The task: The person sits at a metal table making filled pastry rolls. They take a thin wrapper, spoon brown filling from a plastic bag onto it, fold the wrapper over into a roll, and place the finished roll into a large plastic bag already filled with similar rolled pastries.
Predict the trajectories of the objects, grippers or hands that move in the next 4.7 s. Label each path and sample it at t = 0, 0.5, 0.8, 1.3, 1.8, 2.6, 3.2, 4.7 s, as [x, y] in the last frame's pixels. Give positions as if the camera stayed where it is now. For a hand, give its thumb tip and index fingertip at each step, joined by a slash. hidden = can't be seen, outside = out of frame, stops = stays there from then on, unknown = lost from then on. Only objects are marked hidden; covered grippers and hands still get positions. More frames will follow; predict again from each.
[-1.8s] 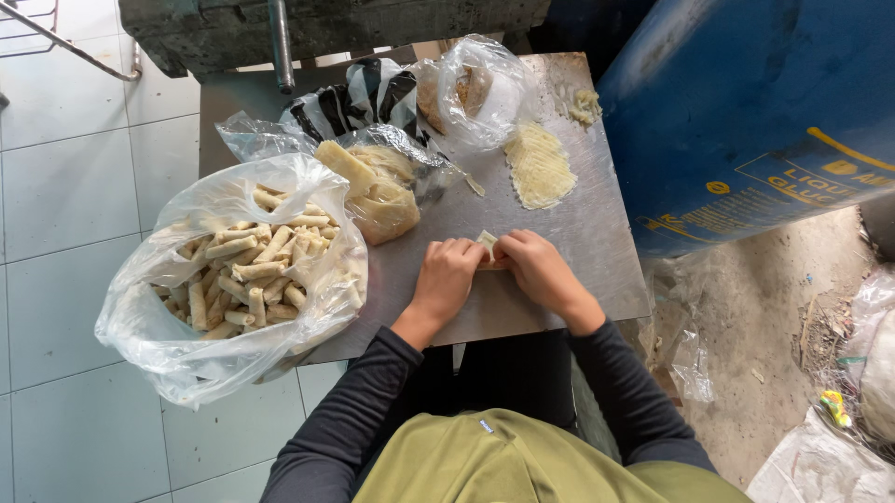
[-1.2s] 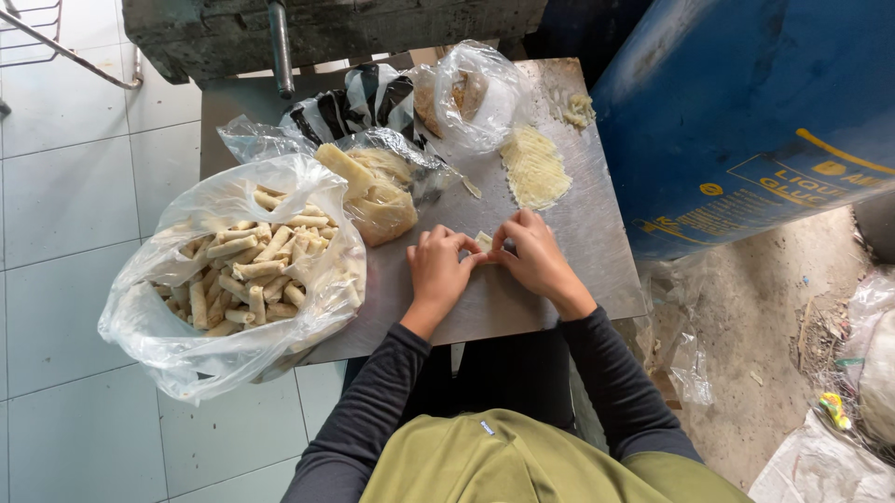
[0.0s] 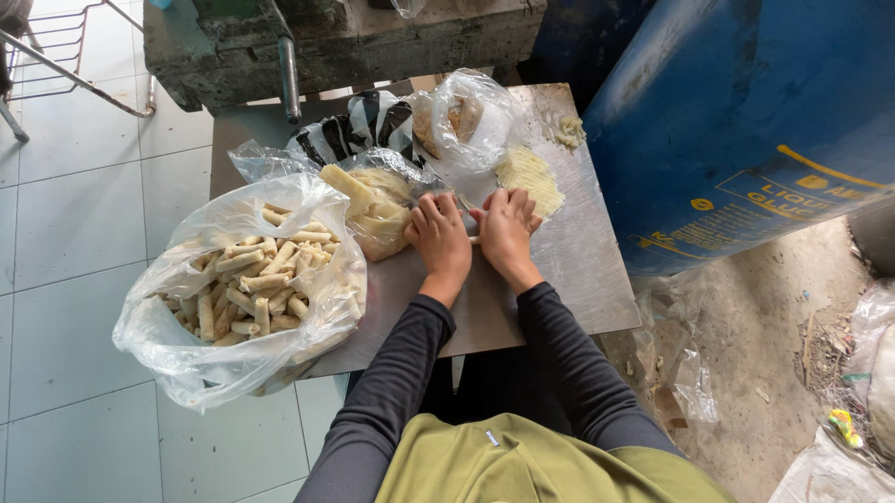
small pastry roll: [474, 239] [430, 227] hidden hidden hidden hidden hidden hidden
thin pastry wrapper: hidden hidden hidden hidden [532, 204] [494, 239] stops
small clear plastic spoon: hidden hidden hidden hidden hidden hidden [469, 119] [502, 162]
left hand: [460, 212]/[453, 203] [427, 242]/[420, 234] [243, 288]/[227, 291] [505, 248]/[510, 233] [520, 214]/[513, 203] [481, 241]/[471, 229] [475, 246]/[469, 230] [468, 246]/[462, 229]
right hand: [478, 212]/[490, 203] [551, 210]/[556, 209] [542, 218]/[548, 204] [553, 207]/[548, 202] [542, 199]/[543, 196] [480, 149]/[485, 138] [486, 118]/[479, 114] [538, 181]/[528, 174]

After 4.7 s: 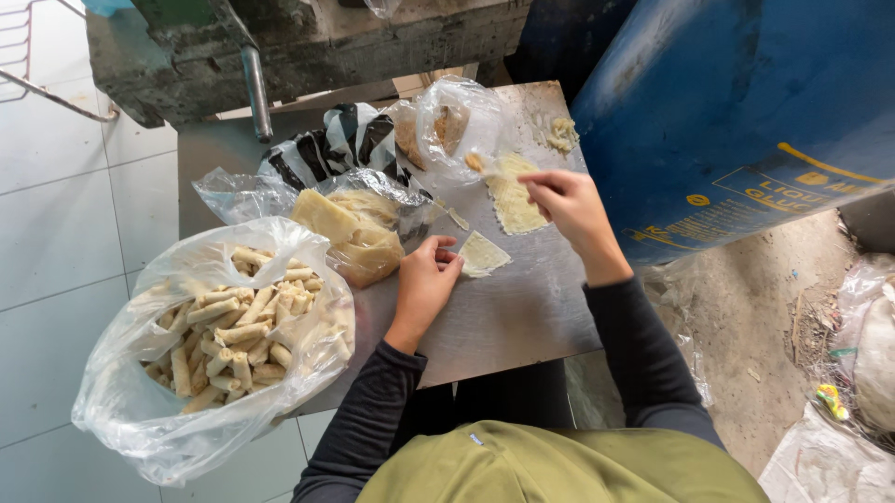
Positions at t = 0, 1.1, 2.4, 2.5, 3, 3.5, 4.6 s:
small clear plastic spoon: [492, 169] [528, 252] hidden hidden hidden hidden hidden
left hand: [460, 259]/[453, 241] [459, 252]/[452, 239] [484, 276]/[472, 264] [480, 278]/[473, 263] [472, 250]/[468, 252] [472, 264]/[465, 257] [470, 243]/[463, 239]
right hand: [531, 188]/[520, 181] [567, 263]/[549, 251] [493, 263]/[499, 249] [491, 265]/[493, 249] [483, 257]/[481, 253] [484, 259]/[488, 254] [481, 241]/[486, 234]

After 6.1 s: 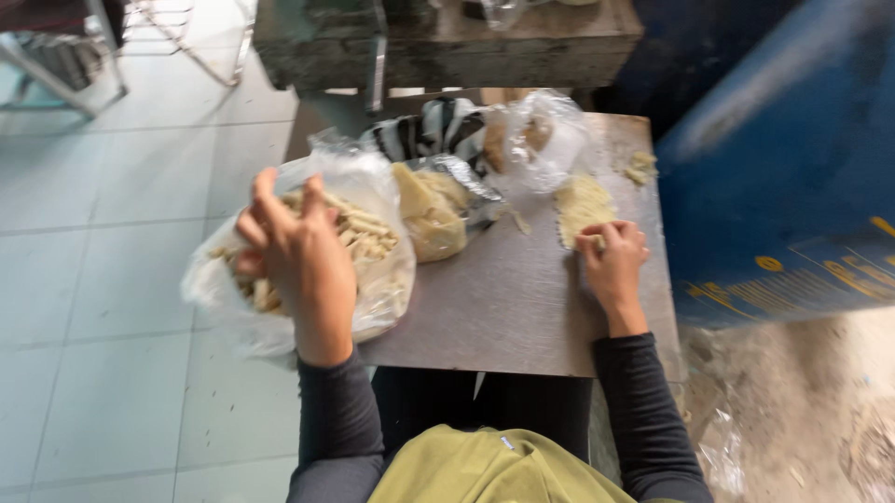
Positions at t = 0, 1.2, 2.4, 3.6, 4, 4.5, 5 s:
thin pastry wrapper: hidden [577, 231] [546, 254] [542, 252] [546, 252] [527, 263] [522, 267]
small clear plastic spoon: hidden hidden hidden [528, 150] [532, 151] [561, 205] [538, 267]
left hand: [331, 207]/[318, 182] [563, 242]/[563, 240] [527, 256]/[521, 239] [524, 252]/[508, 238] [526, 256]/[521, 247] [504, 257]/[501, 242] [497, 262]/[492, 246]
right hand: [579, 237]/[586, 235] [573, 252]/[581, 242] [553, 172]/[562, 160] [541, 151]/[537, 144] [545, 159]/[540, 153] [595, 227]/[587, 220] [568, 279]/[563, 273]

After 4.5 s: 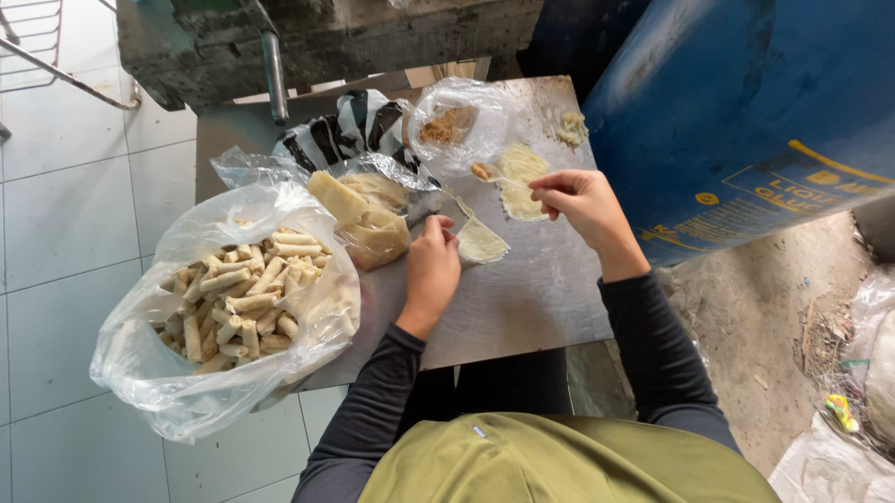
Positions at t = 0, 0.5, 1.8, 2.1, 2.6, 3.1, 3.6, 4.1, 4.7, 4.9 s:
small clear plastic spoon: [502, 177] [492, 245] [515, 159] hidden hidden hidden hidden hidden hidden hidden
left hand: [455, 241]/[450, 226] [449, 247]/[441, 232] [454, 247]/[452, 235] [467, 249]/[462, 240] [467, 251]/[462, 250] [469, 266]/[466, 252] [466, 245]/[463, 243] [466, 251]/[460, 246] [465, 245]/[459, 238] [462, 229]/[455, 226]
right hand: [539, 194]/[531, 188] [523, 250]/[517, 245] [542, 186]/[540, 179] [483, 150]/[490, 137] [500, 255]/[506, 252] [480, 258]/[484, 241] [475, 247]/[474, 245] [476, 255]/[480, 247] [475, 245]/[482, 237] [471, 231]/[481, 225]

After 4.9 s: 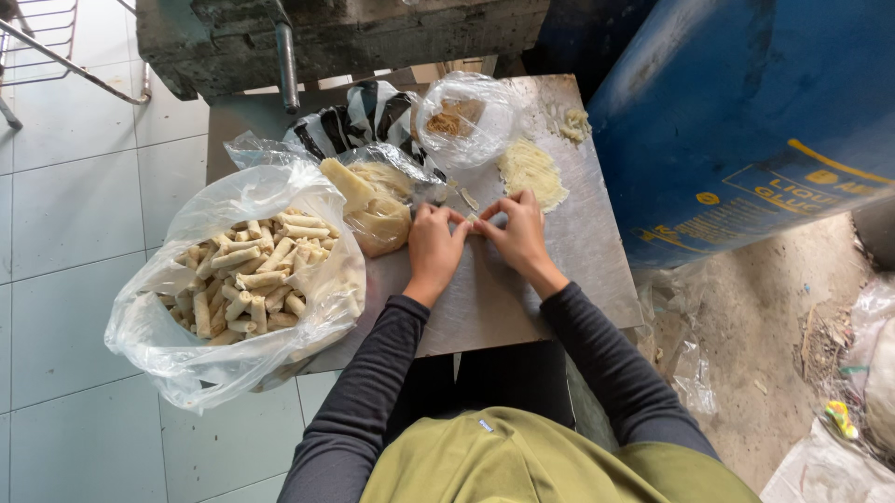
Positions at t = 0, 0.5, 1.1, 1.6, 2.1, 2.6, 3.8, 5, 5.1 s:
thin pastry wrapper: [473, 225] [476, 244] [469, 236] hidden hidden hidden hidden hidden hidden
thin pastry wrapper: hidden hidden hidden hidden [520, 192] hidden [498, 237] stops
small clear plastic spoon: hidden hidden hidden hidden hidden hidden [473, 119] [515, 239] [512, 242]
left hand: [467, 223]/[461, 220] [473, 247]/[464, 245] [479, 236]/[465, 227] [255, 216]/[237, 214] [501, 209]/[512, 192] [496, 212]/[502, 201] [477, 241]/[474, 239] [469, 242]/[469, 237] [467, 240]/[467, 235]
right hand: [477, 226]/[487, 220] [485, 241]/[489, 238] [512, 196]/[521, 194] [549, 204]/[553, 196] [531, 188]/[533, 188] [554, 155]/[556, 153] [488, 121]/[485, 121] [546, 246]/[539, 243] [542, 250]/[536, 244]

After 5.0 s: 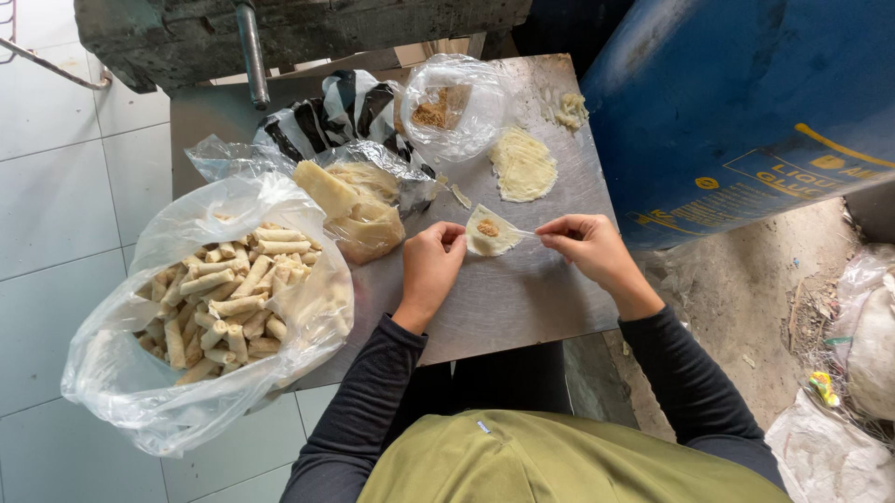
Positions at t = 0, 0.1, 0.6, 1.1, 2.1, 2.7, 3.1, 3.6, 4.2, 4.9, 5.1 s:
thin pastry wrapper: [489, 233] [489, 233] [488, 233] [490, 233] [491, 233] [482, 227] [481, 226] [478, 219] stops
small clear plastic spoon: [512, 231] [509, 234] [515, 240] [511, 163] hidden hidden hidden hidden hidden hidden hidden
left hand: [463, 236]/[463, 231] [462, 234]/[461, 229] [460, 233]/[459, 228] [467, 230]/[466, 229] [480, 242]/[476, 234] [478, 257]/[475, 237] [478, 249]/[475, 236] [475, 224]/[468, 222] [474, 227]/[464, 224] [474, 212]/[466, 210] [472, 222]/[469, 218]
right hand: [545, 238]/[537, 234] [540, 241]/[534, 236] [561, 253]/[544, 241] [536, 192]/[537, 187] [513, 246]/[520, 240] [495, 251]/[486, 235] [493, 249]/[485, 233] [480, 228]/[491, 220] [483, 224]/[488, 220] [481, 211]/[491, 205] [485, 218]/[491, 210]

